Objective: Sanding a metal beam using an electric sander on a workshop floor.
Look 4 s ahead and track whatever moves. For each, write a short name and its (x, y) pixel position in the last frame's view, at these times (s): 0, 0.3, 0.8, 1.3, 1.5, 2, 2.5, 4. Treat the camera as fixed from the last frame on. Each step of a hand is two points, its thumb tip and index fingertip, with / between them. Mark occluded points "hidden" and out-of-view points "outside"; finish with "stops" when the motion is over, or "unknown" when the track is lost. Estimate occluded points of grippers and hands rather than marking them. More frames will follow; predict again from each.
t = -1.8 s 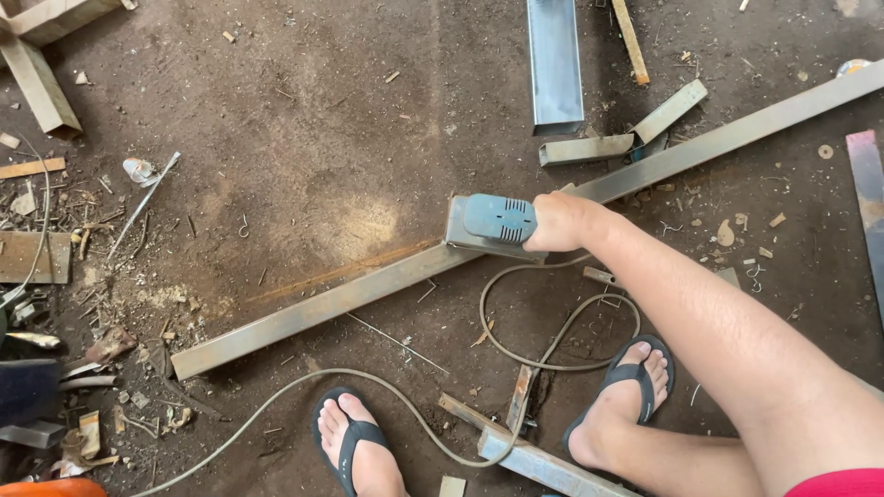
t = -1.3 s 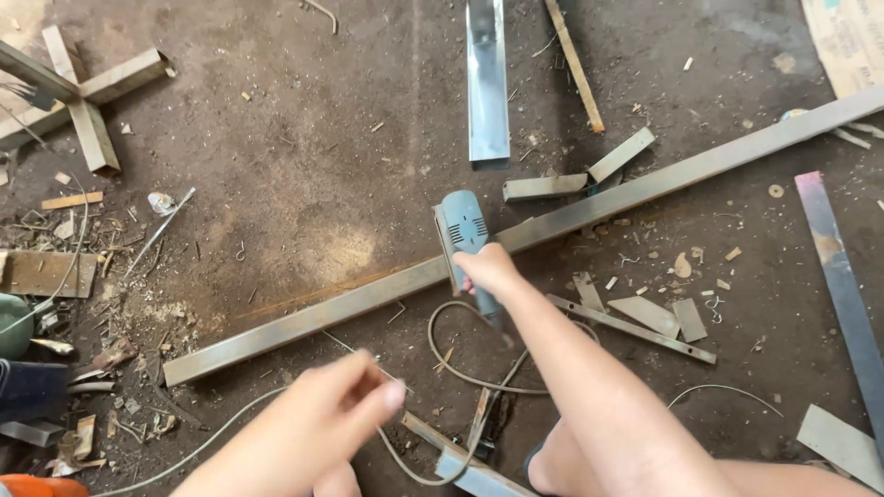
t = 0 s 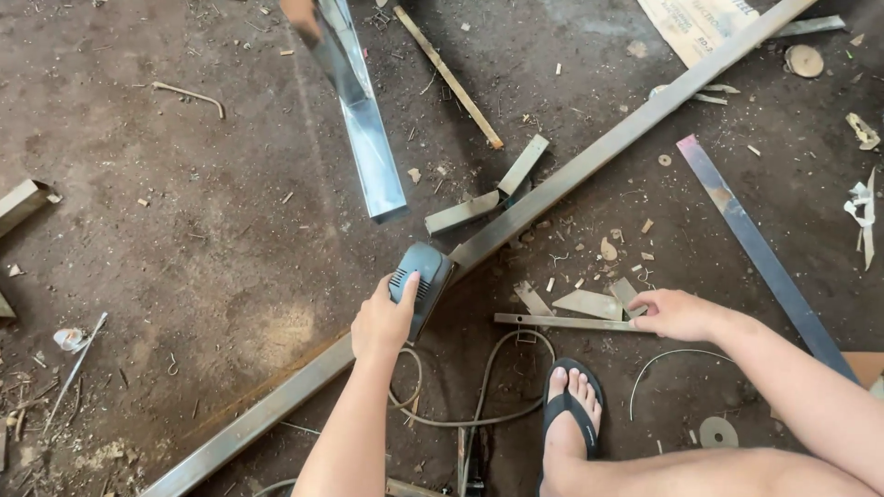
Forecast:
blue-grey electric sander: (417, 282) (416, 277) (415, 280) (419, 273) (424, 269) (427, 265) (433, 263) (448, 262)
left hand: (414, 274)/(390, 281) (413, 271)/(388, 278) (414, 275)/(386, 281) (416, 266)/(389, 277) (421, 262)/(394, 271) (425, 260)/(397, 271) (429, 257)/(401, 267) (448, 254)/(413, 263)

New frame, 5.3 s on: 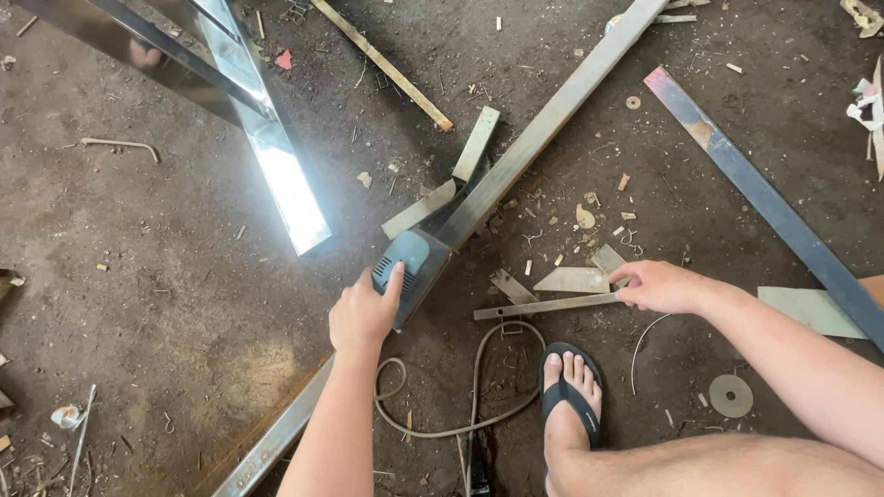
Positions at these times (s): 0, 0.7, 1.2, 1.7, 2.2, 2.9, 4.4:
blue-grey electric sander: (405, 268) (416, 262) (420, 258) (417, 253) (425, 244) (429, 236) (446, 221)
left hand: (400, 265)/(372, 276) (412, 260)/(382, 271) (415, 258)/(387, 268) (417, 252)/(388, 264) (428, 247)/(401, 259) (437, 236)/(408, 249) (455, 221)/(425, 234)
right hand: (619, 298)/(611, 284) (625, 294)/(610, 282) (623, 291)/(608, 278) (584, 264)/(572, 249) (463, 264)/(431, 230) (478, 258)/(440, 220) (486, 241)/(456, 204)

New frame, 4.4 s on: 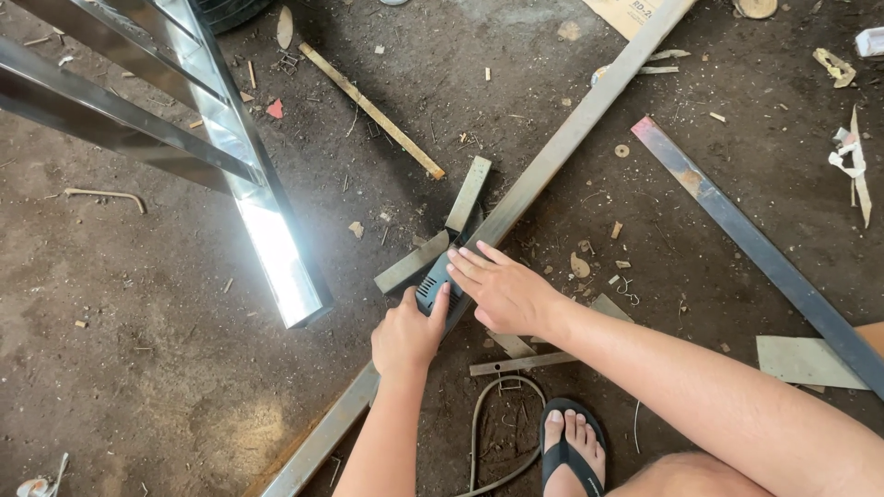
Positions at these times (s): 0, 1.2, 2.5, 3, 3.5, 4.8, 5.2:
blue-grey electric sander: (438, 286) (449, 271) (463, 251) (462, 248) (467, 242) (474, 234) (472, 224)
left hand: (447, 288)/(417, 297) (458, 273)/(427, 283) (475, 255)/(442, 264) (476, 249)/(442, 259) (480, 244)/(446, 254) (486, 236)/(453, 246) (484, 226)/(451, 240)
right hand: (479, 308)/(447, 269) (485, 288)/(459, 252) (498, 270)/(475, 233) (501, 265)/(476, 228) (506, 260)/(480, 222) (515, 261)/(490, 215) (511, 249)/(486, 206)

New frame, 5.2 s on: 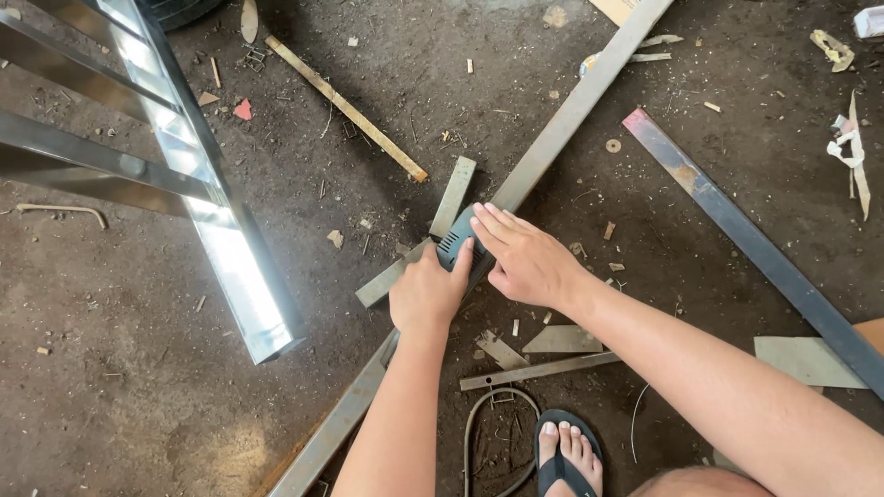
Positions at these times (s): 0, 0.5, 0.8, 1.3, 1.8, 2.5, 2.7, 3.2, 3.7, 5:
blue-grey electric sander: (457, 239) (465, 234) (468, 237) (472, 234) (479, 229) (475, 217) (475, 207) (476, 204) (478, 197) (497, 179)
left hand: (471, 242)/(436, 254) (479, 239)/(442, 250) (482, 241)/(445, 251) (486, 238)/(450, 248) (493, 233)/(456, 242) (490, 220)/(450, 232) (489, 211)/(451, 224) (490, 208)/(452, 219) (492, 201)/(454, 214) (508, 183)/(471, 195)
right hand: (500, 265)/(472, 219) (508, 258)/(479, 215) (510, 258)/(482, 216) (516, 255)/(488, 214) (520, 250)/(495, 208) (509, 236)/(488, 195) (496, 226)/(487, 187) (488, 232)/(488, 185) (490, 226)/(490, 178) (506, 210)/(509, 162)

